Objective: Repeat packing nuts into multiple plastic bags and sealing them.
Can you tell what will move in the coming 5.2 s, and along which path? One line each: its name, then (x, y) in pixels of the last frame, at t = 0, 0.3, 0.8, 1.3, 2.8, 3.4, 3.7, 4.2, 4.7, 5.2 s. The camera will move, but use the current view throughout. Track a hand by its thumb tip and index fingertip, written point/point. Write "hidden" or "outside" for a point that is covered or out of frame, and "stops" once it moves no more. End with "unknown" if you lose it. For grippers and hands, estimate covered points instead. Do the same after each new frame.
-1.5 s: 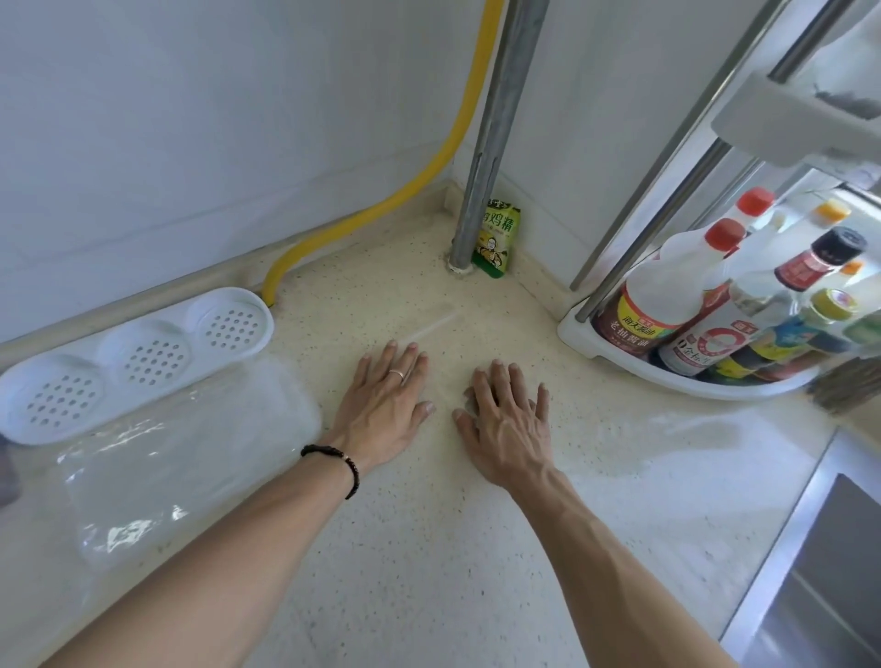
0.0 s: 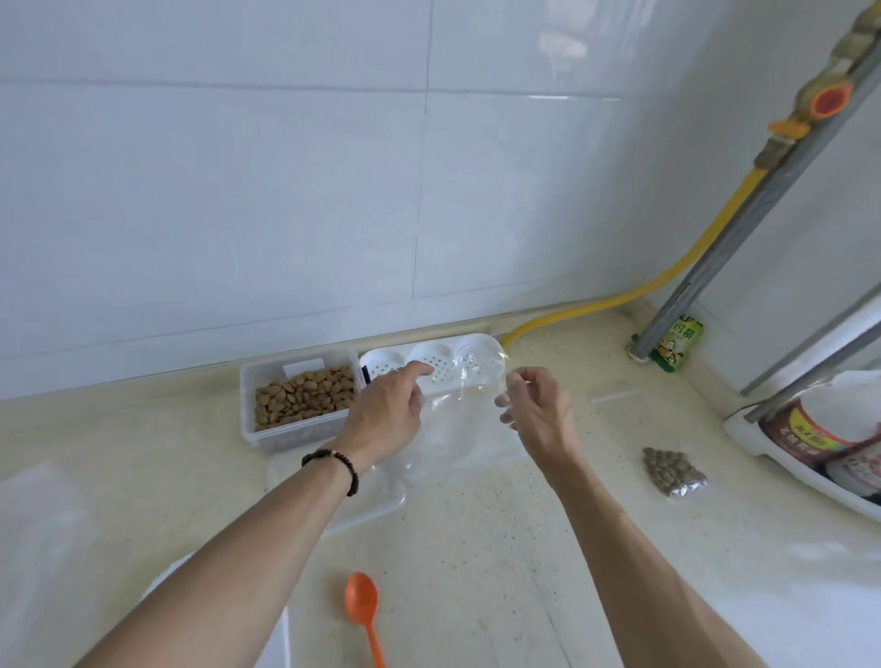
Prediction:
clear zip bag with nuts: (458, 402) (323, 486) (207, 604) (192, 615) (174, 604) (174, 604) (174, 604) (195, 598) (194, 527) (167, 492)
orange plastic spoon: (370, 627) (370, 627) (370, 627) (370, 627) (370, 627) (373, 643) (395, 599) (317, 526) (287, 444) (298, 405)
left hand: (413, 394)/(429, 368) (291, 453)/(300, 438) (197, 549)/(194, 542) (140, 620)/(143, 579) outside outside/(245, 585) (260, 622)/(267, 531) (234, 532)/(240, 500) (206, 465)/(202, 484) (149, 449)/(153, 477)
right hand: (516, 377)/(510, 378) (398, 464)/(390, 464) (293, 573)/(292, 589) (304, 594)/(318, 590) outside outside (375, 624)/(374, 642) (299, 566)/(304, 565) (269, 490)/(267, 492) (287, 444)/(281, 445)

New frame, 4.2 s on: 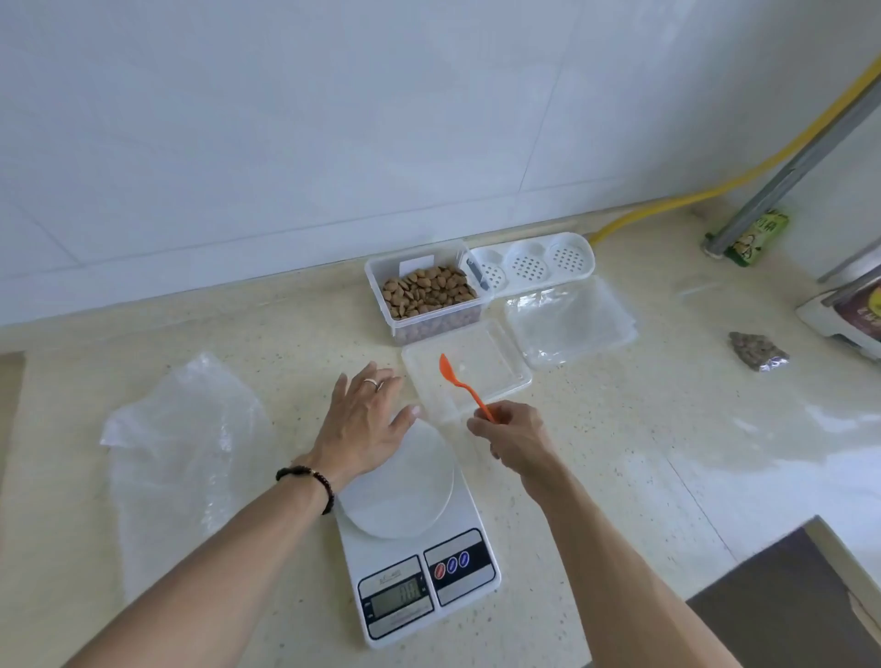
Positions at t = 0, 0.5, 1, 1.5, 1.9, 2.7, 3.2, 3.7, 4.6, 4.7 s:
clear zip bag with nuts: (395, 452) (414, 383) (387, 354) (403, 319) (383, 301) (371, 303) (385, 288) (398, 267) (363, 281) (362, 282)
orange plastic spoon: (475, 397) (461, 318) (468, 281) (422, 268) (449, 263) (463, 295) (473, 270) (428, 249) (465, 243) (467, 264)
left hand: (413, 400)/(401, 377) (399, 336)/(401, 351) (344, 324)/(352, 348) (434, 371)/(392, 265) (413, 338)/(382, 270) (408, 323)/(357, 272) (413, 315)/(361, 253) (435, 298)/(386, 235) (395, 307)/(350, 249) (392, 310)/(350, 252)
right hand: (473, 426)/(474, 425) (463, 354)/(458, 358) (474, 314)/(468, 316) (423, 310)/(421, 304) (472, 278)/(465, 300) (485, 281)/(489, 275) (503, 264)/(507, 257) (444, 234)/(444, 230) (488, 230)/(483, 230) (485, 251)/(480, 252)

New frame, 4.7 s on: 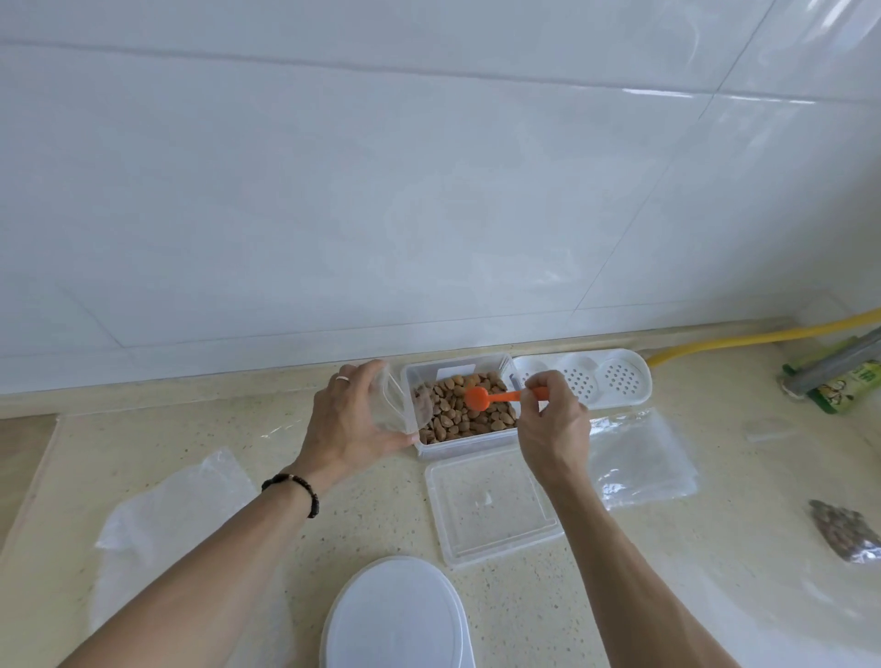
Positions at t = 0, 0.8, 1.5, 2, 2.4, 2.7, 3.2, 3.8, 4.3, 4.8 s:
clear zip bag with nuts: (394, 406) (405, 404) (417, 397) (395, 398) (407, 400) (420, 400) (422, 402) (395, 409) (402, 402) (422, 395)
orange plastic spoon: (509, 397) (513, 400) (507, 360) (489, 405) (508, 402) (489, 376) (474, 378) (479, 406) (502, 395) (468, 382)
left hand: (420, 438)/(386, 365) (427, 429)/(393, 366) (442, 422)/(398, 354) (420, 423)/(383, 361) (430, 421)/(396, 361) (440, 418)/(404, 356) (446, 423)/(404, 358) (424, 436)/(384, 370) (425, 427)/(387, 363) (446, 418)/(408, 366)
right hand: (532, 387)/(526, 387) (542, 407)/(545, 400) (540, 356)/(534, 357) (516, 402)/(505, 399) (544, 413)/(545, 401) (529, 370)/(523, 363) (505, 371)/(491, 362) (507, 402)/(495, 400) (536, 403)/(531, 396) (498, 381)/(488, 385)

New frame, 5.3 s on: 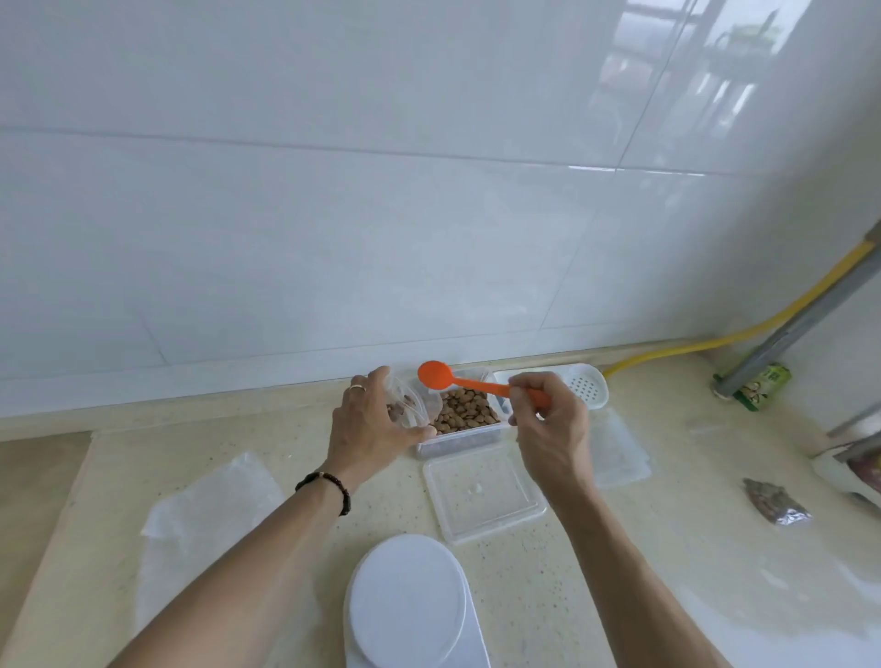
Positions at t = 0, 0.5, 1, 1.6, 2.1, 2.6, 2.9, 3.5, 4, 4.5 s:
clear zip bag with nuts: (407, 406) (383, 503) (411, 539) (446, 525) (425, 571) (437, 570) (433, 575) (433, 575) (433, 575) (452, 591)
orange plastic spoon: (482, 386) (523, 561) (525, 624) stops
left hand: (436, 429)/(389, 370) (421, 548)/(378, 460) (451, 596)/(410, 488) (454, 545)/(437, 489) (396, 549)/(397, 560) (398, 549)/(393, 521) (367, 608)/(360, 549) (357, 646)/(347, 564) (432, 579)/(418, 512) (493, 525)/(484, 504)
right hand: (516, 388)/(506, 386) (559, 609)/(556, 594) (569, 635)/(578, 641) (503, 487)/(490, 496) (503, 541)/(496, 546) (499, 553)/(522, 524) (457, 569)/(478, 522) (445, 589)/(464, 530) (526, 565)/(545, 535) (528, 585)/(536, 576)

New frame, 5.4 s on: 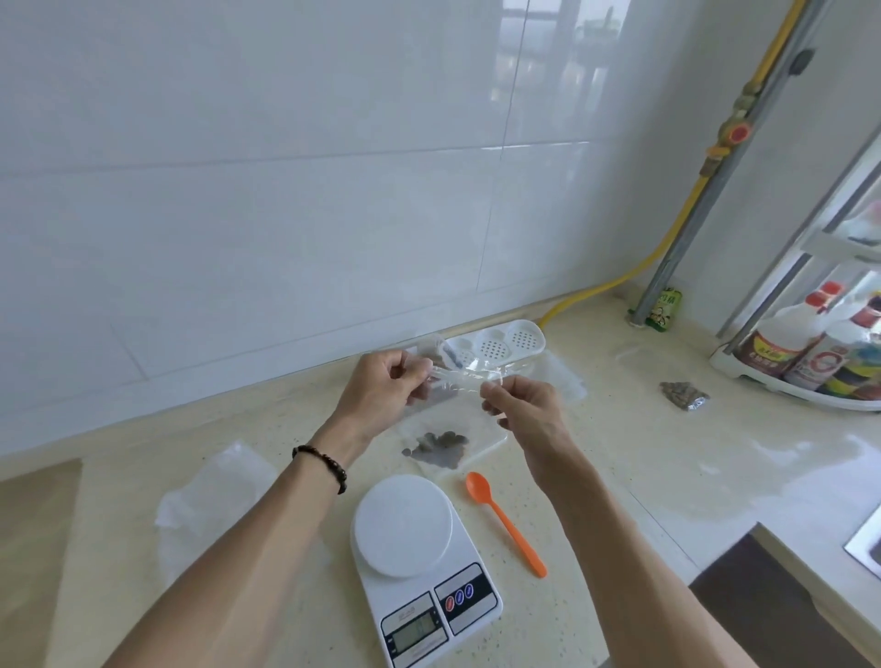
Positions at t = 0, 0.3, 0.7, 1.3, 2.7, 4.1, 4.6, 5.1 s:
clear zip bag with nuts: (446, 417) (443, 435) (446, 416) (481, 395) (625, 389) (632, 385) stops
empty clear zip bag: hidden hidden hidden hidden hidden (549, 379) (511, 386) (398, 512)
left hand: (427, 363)/(428, 383) (432, 364)/(429, 385) (444, 366)/(444, 378) (474, 339)/(471, 348) (633, 402)/(620, 374) (528, 372)/(524, 340) (484, 362)/(500, 351) (362, 471)/(373, 461)
right hand: (484, 384)/(484, 401) (474, 375)/(474, 396) (465, 374)/(458, 380) (502, 352)/(507, 368) (651, 392)/(652, 395) (586, 355)/(589, 356) (556, 356)/(556, 341) (455, 469)/(458, 453)

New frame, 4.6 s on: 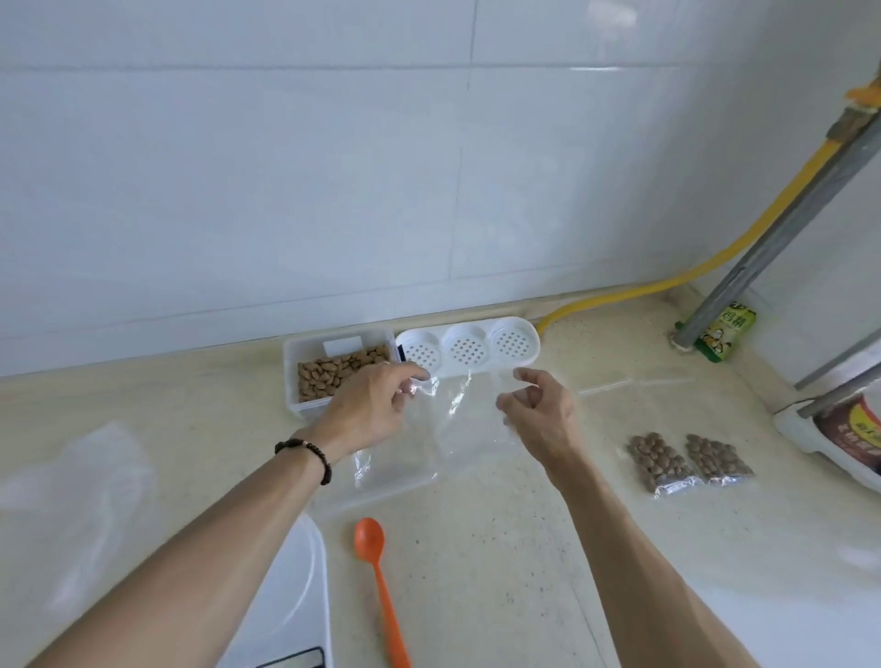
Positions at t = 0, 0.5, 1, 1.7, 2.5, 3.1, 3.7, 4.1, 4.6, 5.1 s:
empty clear zip bag: (443, 420) (259, 551) (252, 557) (249, 546) (249, 546) (249, 546) (272, 545) (259, 530) (253, 472) (270, 441)
orange plastic spoon: (384, 590) (384, 590) (384, 590) (384, 590) (384, 590) (384, 590) (370, 515) (326, 464) (330, 397) (292, 385)
left hand: (397, 389)/(428, 375) (203, 504)/(227, 490) (189, 563)/(197, 527) outside outside (248, 653)/(243, 559) (285, 519)/(290, 466) (264, 480)/(258, 496) (219, 429)/(217, 455) (272, 501)/(262, 369)
right hand: (504, 397)/(513, 373) (323, 524)/(341, 500) (326, 551)/(351, 530) outside outside (379, 633)/(415, 586) (354, 531)/(364, 527) (311, 503)/(302, 497) (321, 434)/(311, 437) (272, 421)/(275, 416)

